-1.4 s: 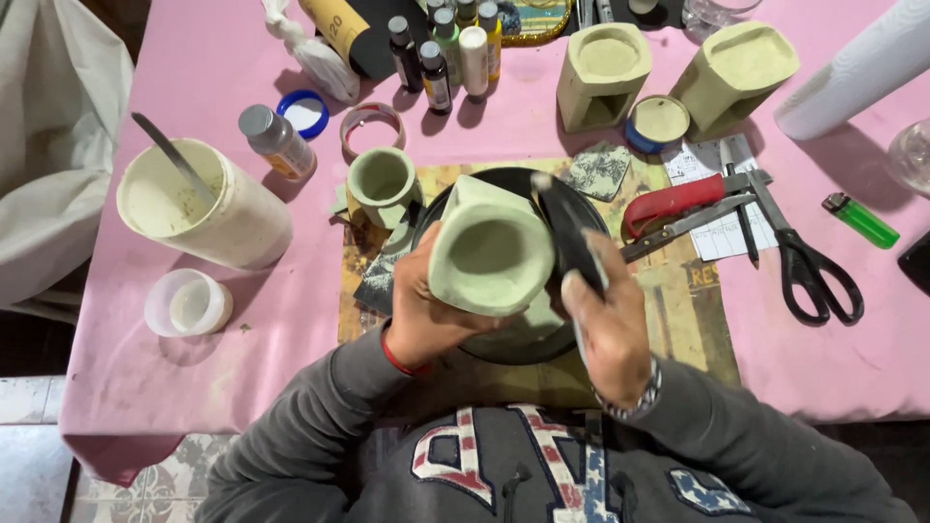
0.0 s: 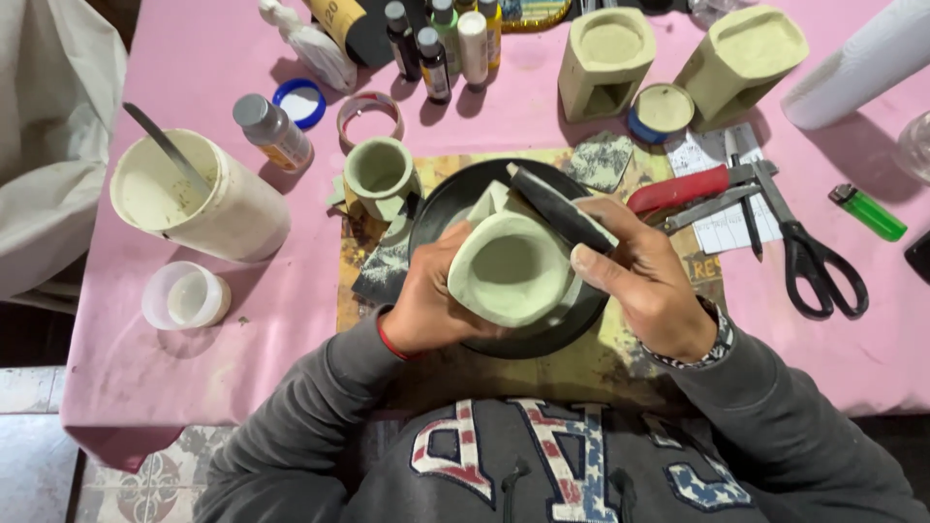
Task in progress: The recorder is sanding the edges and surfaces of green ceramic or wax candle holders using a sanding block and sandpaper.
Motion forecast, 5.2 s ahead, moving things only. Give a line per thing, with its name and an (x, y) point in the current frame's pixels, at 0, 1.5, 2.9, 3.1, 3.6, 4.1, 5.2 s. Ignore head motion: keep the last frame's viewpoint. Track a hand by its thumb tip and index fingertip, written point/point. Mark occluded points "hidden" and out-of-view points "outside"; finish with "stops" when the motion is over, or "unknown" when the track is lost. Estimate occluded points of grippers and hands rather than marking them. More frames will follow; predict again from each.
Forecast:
pale green candle holder: (509, 264) (510, 269) (500, 249) (488, 240) (495, 250) (480, 243) (492, 253)
sanding block with black sandpaper: (561, 212) (564, 217) (574, 211) (566, 225) (569, 210) (560, 246) (571, 220)
left hand: (509, 326)/(511, 263) (505, 331)/(513, 271) (527, 309)/(510, 240) (518, 295)/(499, 237) (520, 302)/(509, 247) (520, 295)/(497, 228) (505, 319)/(503, 250)
right hand: (580, 258)/(560, 225) (581, 255)/(563, 223) (571, 257)/(555, 224) (567, 259)/(554, 229) (570, 250)/(554, 220) (558, 289)/(548, 248) (573, 266)/(558, 224)

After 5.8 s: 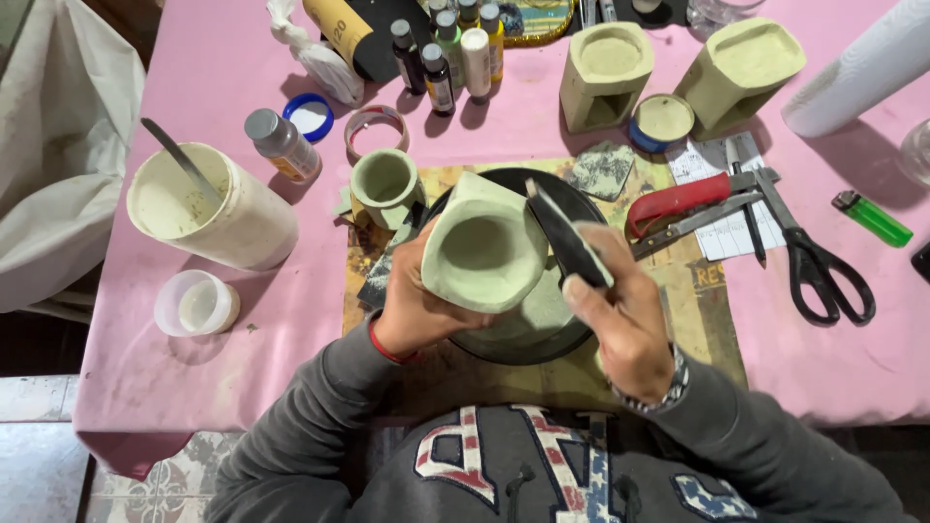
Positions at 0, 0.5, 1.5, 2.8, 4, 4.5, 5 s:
pale green candle holder: (484, 248) (498, 261) (506, 268) (498, 250) (496, 264) (496, 270) (490, 274)
sanding block with black sandpaper: (568, 240) (566, 218) (555, 214) (600, 248) (574, 238) stops
left hand: (498, 318)/(495, 265) (509, 328)/(505, 259) (503, 331)/(511, 266) (515, 315)/(506, 265) (510, 325)/(503, 269) (506, 338)/(503, 267) (506, 346)/(501, 278)
right hand: (575, 281)/(564, 238) (571, 265)/(557, 222) (573, 253)/(554, 212) (618, 271)/(592, 241) (576, 285)/(560, 238) (573, 272)/(562, 237) (574, 276)/(566, 240)

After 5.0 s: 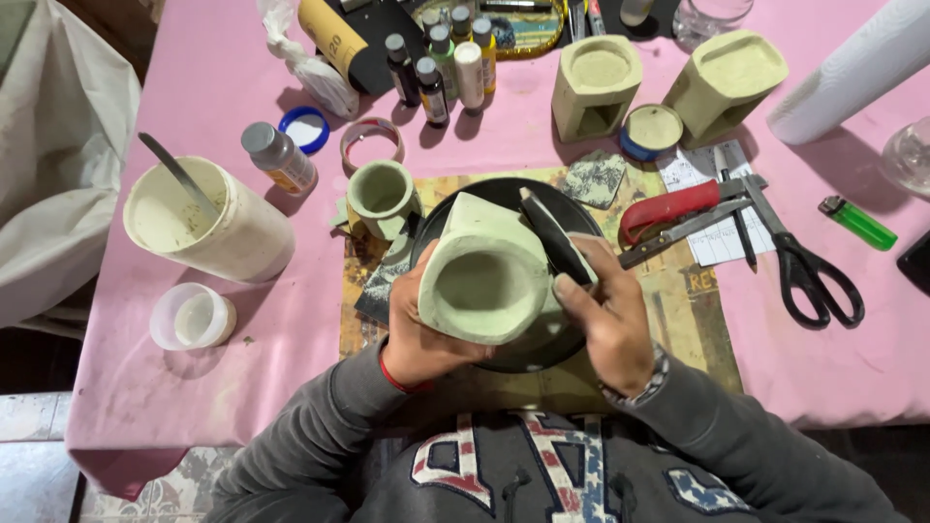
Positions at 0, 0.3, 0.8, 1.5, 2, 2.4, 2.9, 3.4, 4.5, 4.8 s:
pale green candle holder: (484, 278) (489, 283) (488, 284) (499, 290) (506, 294) (509, 295) (501, 293) (517, 312) (483, 253) (491, 260)
sanding block with black sandpaper: (558, 241) (567, 249) (570, 239) (568, 251) (556, 247) (560, 253) (555, 249) (526, 255) (559, 247) (561, 228)
left hand: (500, 347)/(495, 281) (502, 353)/(502, 295) (504, 351)/(498, 288) (499, 353)/(500, 296) (500, 354)/(504, 303) (497, 357)/(508, 300) (488, 349)/(500, 296) (501, 371)/(524, 295) (513, 310)/(495, 252) (517, 313)/(497, 245)
right hand: (565, 279)/(557, 245) (566, 299)/(560, 247) (578, 280)/(566, 244) (578, 299)/(562, 253) (578, 293)/(559, 242) (584, 306)/(556, 259) (588, 298)/(553, 254) (564, 292)/(527, 250) (553, 284)/(536, 248) (556, 266)/(543, 229)

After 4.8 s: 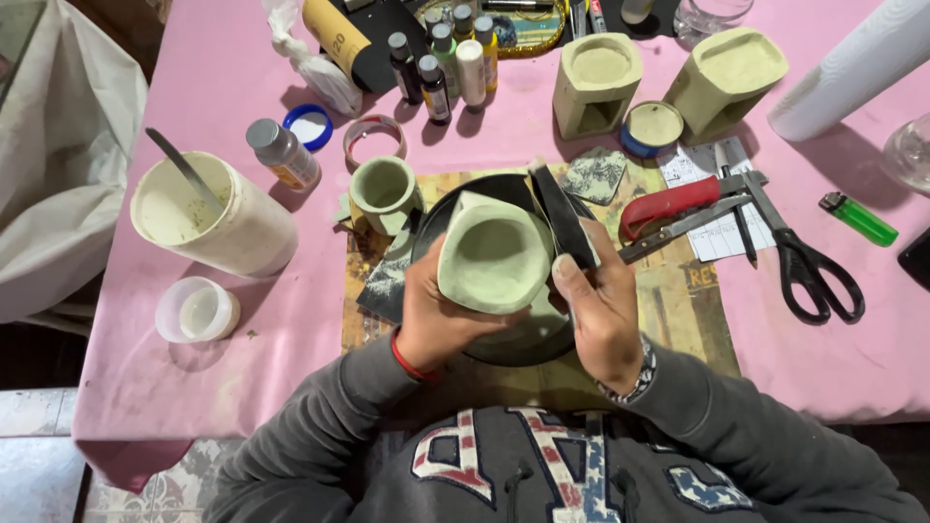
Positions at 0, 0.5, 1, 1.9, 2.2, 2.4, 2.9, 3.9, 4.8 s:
pale green candle holder: (494, 254) (488, 255) (496, 259) (488, 254) (485, 268) (490, 277) (543, 231) (550, 251) (529, 275)
sanding block with black sandpaper: (564, 222) (566, 249) (560, 213) (606, 249) (593, 259) (586, 262) (611, 226) (565, 161) (551, 164)
left hand: (519, 307)/(500, 239) (511, 314)/(499, 246) (509, 316)/(501, 248) (519, 318)/(500, 254) (513, 334)/(506, 268) (493, 312)/(498, 261) (553, 298)/(541, 254) (559, 318)/(540, 289) (530, 322)/(511, 208)
right hand: (558, 260)/(546, 223) (565, 284)/(556, 242) (564, 254)/(545, 219) (649, 243)/(600, 253) (635, 248)/(583, 251) (624, 245)/(570, 249) (626, 201)/(582, 213) (593, 191)/(555, 196) (566, 199)/(537, 167)

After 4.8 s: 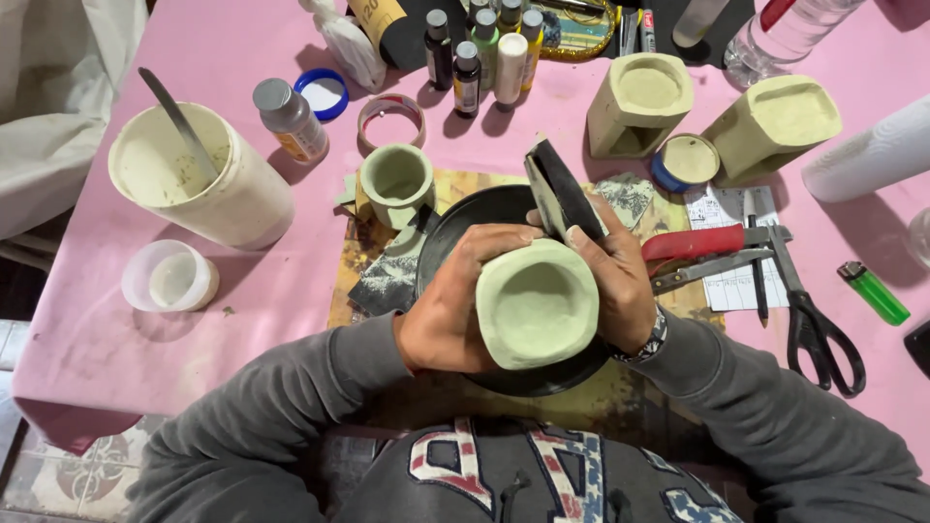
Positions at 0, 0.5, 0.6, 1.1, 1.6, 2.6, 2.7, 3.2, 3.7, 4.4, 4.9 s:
pale green candle holder: (536, 304) (502, 266) (504, 258) (512, 251) (501, 251) (513, 293) (509, 294) (516, 268) (493, 244) (491, 235) (501, 239)
sanding block with black sandpaper: (562, 196) (577, 235) (574, 234) (581, 231) (583, 245) (572, 239) (578, 246) (594, 249) (573, 278) (568, 275) (592, 277)
left hand: (535, 351)/(525, 237) (526, 338)/(486, 215) (530, 331)/(489, 215) (536, 315)/(485, 202) (522, 318)/(483, 197) (496, 359)/(506, 241) (498, 358)/(507, 237) (528, 333)/(497, 227) (518, 284)/(446, 211) (517, 264)/(438, 210) (534, 287)/(479, 207)
right hand: (577, 231)/(549, 198) (596, 260)/(563, 231) (589, 258)/(555, 231) (590, 258)/(558, 234) (594, 266)/(565, 238) (605, 269)/(570, 241) (612, 267)/(574, 239) (609, 272)/(570, 246) (587, 286)/(556, 266) (583, 280)/(553, 269) (630, 268)/(580, 284)

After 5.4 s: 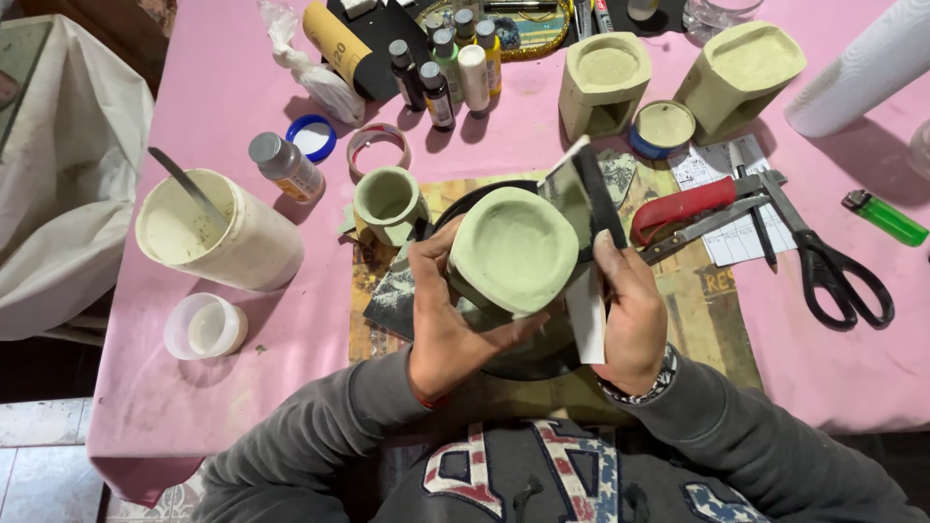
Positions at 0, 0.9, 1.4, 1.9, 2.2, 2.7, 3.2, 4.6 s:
pale green candle holder: (513, 253) (497, 280) (494, 267) (483, 261) (498, 280) (480, 274) (490, 281) (491, 284)
sanding block with black sandpaper: (587, 225) (588, 246) (562, 245) (557, 258) (563, 244) (564, 288) (552, 249) (559, 265)
left hand: (539, 313)/(462, 230) (480, 332)/(495, 243) (523, 322)/(464, 220) (511, 313)/(454, 208) (517, 337)/(477, 219) (512, 333)/(464, 219) (514, 333)/(466, 218) (507, 338)/(472, 224)
right hand: (614, 245)/(582, 262) (627, 231)/(571, 245) (585, 252)/(549, 266) (568, 274)/(536, 265) (580, 274)/(558, 248) (575, 311)/(563, 271) (567, 278)/(540, 261) (573, 290)/(539, 279)

